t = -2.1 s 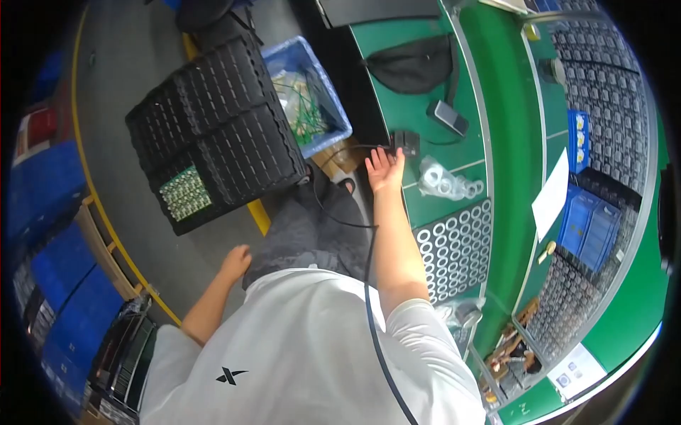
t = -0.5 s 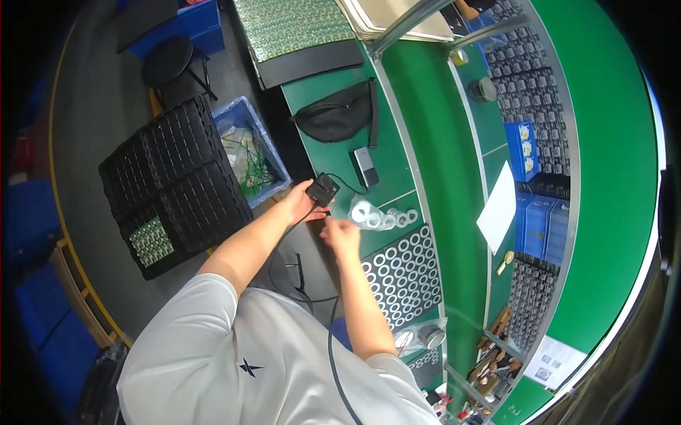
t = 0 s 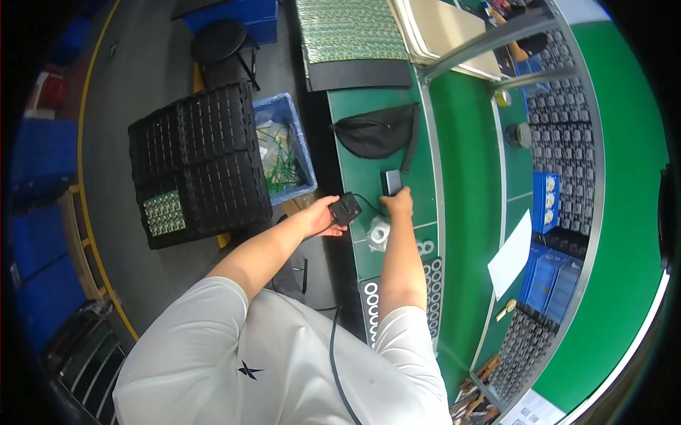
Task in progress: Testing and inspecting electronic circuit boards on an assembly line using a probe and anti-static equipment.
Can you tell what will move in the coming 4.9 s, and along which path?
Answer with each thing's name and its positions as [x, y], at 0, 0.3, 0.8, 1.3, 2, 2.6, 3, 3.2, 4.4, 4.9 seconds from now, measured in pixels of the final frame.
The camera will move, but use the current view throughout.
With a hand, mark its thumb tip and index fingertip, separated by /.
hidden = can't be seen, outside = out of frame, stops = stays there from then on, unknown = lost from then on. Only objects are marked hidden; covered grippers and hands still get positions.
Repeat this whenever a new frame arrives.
small black recording device: [345, 208] [342, 202] [245, 209] [119, 260] [62, 208] [79, 81] [99, 55] [121, 37] [318, 60] [390, 168]
gray power bank: [392, 184] [387, 178] [282, 196] [105, 258] [56, 191] [74, 74] [91, 55] [109, 40] [292, 88] [372, 196]
left hand: [338, 196]/[352, 212] [333, 191]/[351, 199] [225, 203]/[261, 196] [105, 251]/[119, 247] [53, 201]/[68, 189] [77, 62]/[103, 64] [102, 34]/[122, 50] [127, 17]/[137, 37] [344, 60]/[317, 77] [407, 163]/[395, 177]
right hand: [381, 199]/[403, 191] [382, 191]/[393, 190] [289, 212]/[304, 205] [127, 269]/[139, 264] [65, 213]/[77, 205] [70, 101]/[85, 93] [81, 72]/[101, 72] [96, 55]/[118, 55] [278, 84]/[273, 94] [364, 186]/[354, 195]

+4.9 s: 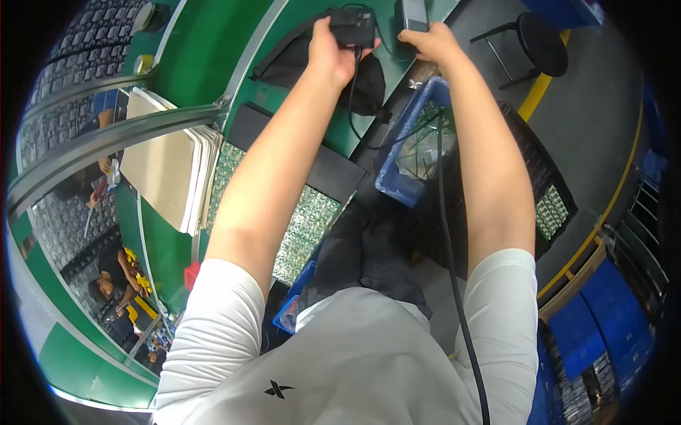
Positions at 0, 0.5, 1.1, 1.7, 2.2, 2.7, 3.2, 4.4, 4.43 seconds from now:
small black recording device: [352, 29] [369, 32] [362, 36] stops
gray power bank: [412, 16] outside [402, 4] stops
black mat covered with circuit boards: [293, 202] [293, 202] [293, 202] [293, 202] [293, 202] [293, 202] [293, 202] [270, 217] [271, 213]
left hand: [329, 18]/[356, 15] [352, 20]/[357, 22] [360, 293]/[374, 272] [337, 285]/[327, 274] [342, 293]/[346, 292] [345, 262]/[346, 255] [359, 229]/[358, 231] [344, 224]/[343, 221] [343, 225]/[343, 221]
right hand: [400, 35]/[412, 39] [407, 20]/[422, 3] [509, 110]/[506, 100] [450, 355]/[445, 373] [390, 316]/[386, 319] [399, 338]/[396, 335] [370, 262]/[371, 256] [342, 218]/[344, 200] [340, 215]/[344, 196]

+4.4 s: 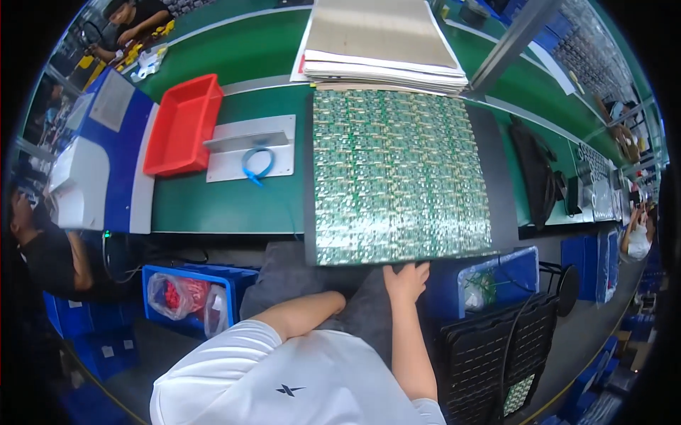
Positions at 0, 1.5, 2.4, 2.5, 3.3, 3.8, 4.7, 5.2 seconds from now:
black mat covered with circuit boards: [408, 178] [400, 201] [411, 209] [411, 209] [403, 200] [400, 180] [410, 180] [406, 180]
left hand: [346, 279]/[345, 276] [317, 275]/[293, 235] [306, 267]/[292, 235] [305, 267]/[291, 236] [306, 268]/[292, 251] [315, 270]/[299, 242] [321, 267]/[306, 247] [325, 264]/[304, 247]
right hand: [388, 265]/[411, 255] [517, 248]/[526, 227] [500, 253]/[512, 231] [500, 253]/[512, 231] [499, 255]/[508, 234] [506, 253]/[512, 233] stops

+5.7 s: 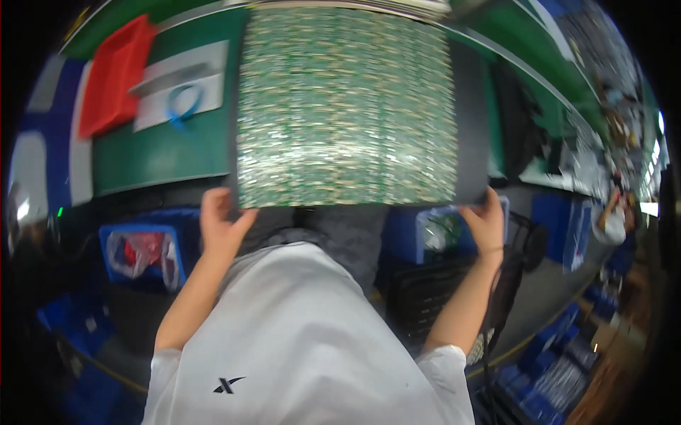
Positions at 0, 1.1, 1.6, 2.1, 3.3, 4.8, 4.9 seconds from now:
green circuit board panel: [478, 346] [478, 346] [478, 346] [482, 343] hidden [568, 120] [543, 105]
left hand: [251, 209]/[230, 191] [232, 203]/[210, 184] [223, 213]/[216, 209] [249, 204]/[246, 195] [266, 213]/[265, 197] [202, 218]/[185, 217] [178, 199]/[159, 196]
right hand: [462, 208]/[478, 184] [475, 405]/[471, 409] [456, 382]/[461, 358] [475, 333]/[477, 355] [504, 314]/[508, 313] [572, 137]/[577, 132] [548, 127]/[554, 119]

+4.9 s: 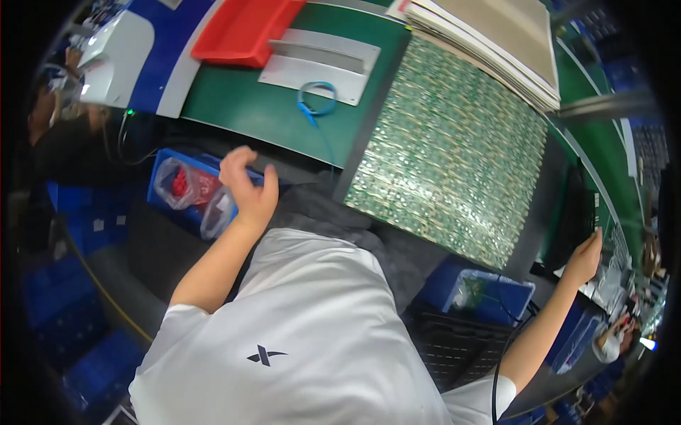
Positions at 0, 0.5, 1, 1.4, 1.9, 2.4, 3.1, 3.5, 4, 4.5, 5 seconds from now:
green circuit board panel: [595, 215] [567, 217] stops
blue anti-static wrist strap: [316, 100] [307, 99] [272, 199] [396, 319] [431, 324] [436, 330] [409, 328] [439, 338] [424, 333] [421, 337] [407, 339]
left hand: [270, 167]/[256, 155] [302, 110]/[289, 102] [254, 188]/[247, 190] [381, 322]/[382, 309] [407, 328]/[430, 315] [401, 327]/[429, 325] [394, 327]/[430, 310] [395, 329]/[430, 333] [391, 329]/[409, 319] [389, 332]/[403, 323] [373, 338]/[381, 330]
right hand: [592, 235]/[599, 229] [579, 275]/[591, 273] [480, 361]/[473, 366] [372, 337]/[372, 325] [424, 318]/[436, 301] [420, 314]/[450, 307] [389, 310]/[385, 294] [432, 310]/[449, 295] [443, 329]/[463, 306] [462, 344]/[477, 309] [457, 314]/[475, 321]

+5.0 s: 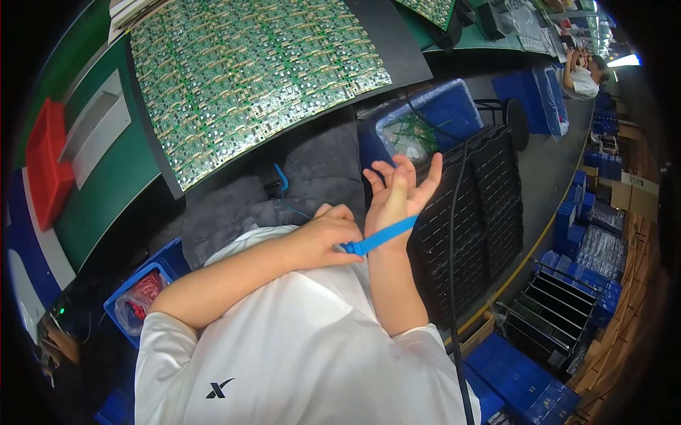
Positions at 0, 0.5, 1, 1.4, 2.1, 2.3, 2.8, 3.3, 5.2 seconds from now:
green circuit board panel: [429, 8] [429, 8] [429, 8] [429, 8] [429, 8] [429, 8] outside outside [337, 215]
blue anti-static wrist strap: [381, 236] [371, 244] [376, 268] [374, 256] [439, 166] [442, 117] [444, 71] [442, 56] [433, 303]
left hand: [357, 264]/[356, 250] [354, 271]/[355, 261] [351, 266]/[355, 256] [355, 265]/[362, 251] [305, 223]/[311, 204] [268, 215]/[270, 200] [226, 198]/[202, 176] [228, 191]/[206, 169] [262, 163]/[377, 170]
right hand: [401, 165]/[433, 155] [369, 156]/[376, 145] [373, 176]/[373, 162] [377, 165]/[369, 159] [468, 62]/[462, 48] [448, 34]/[439, 34] [441, 21]/[428, 23] [442, 9]/[435, 12] [383, 248]/[381, 228]

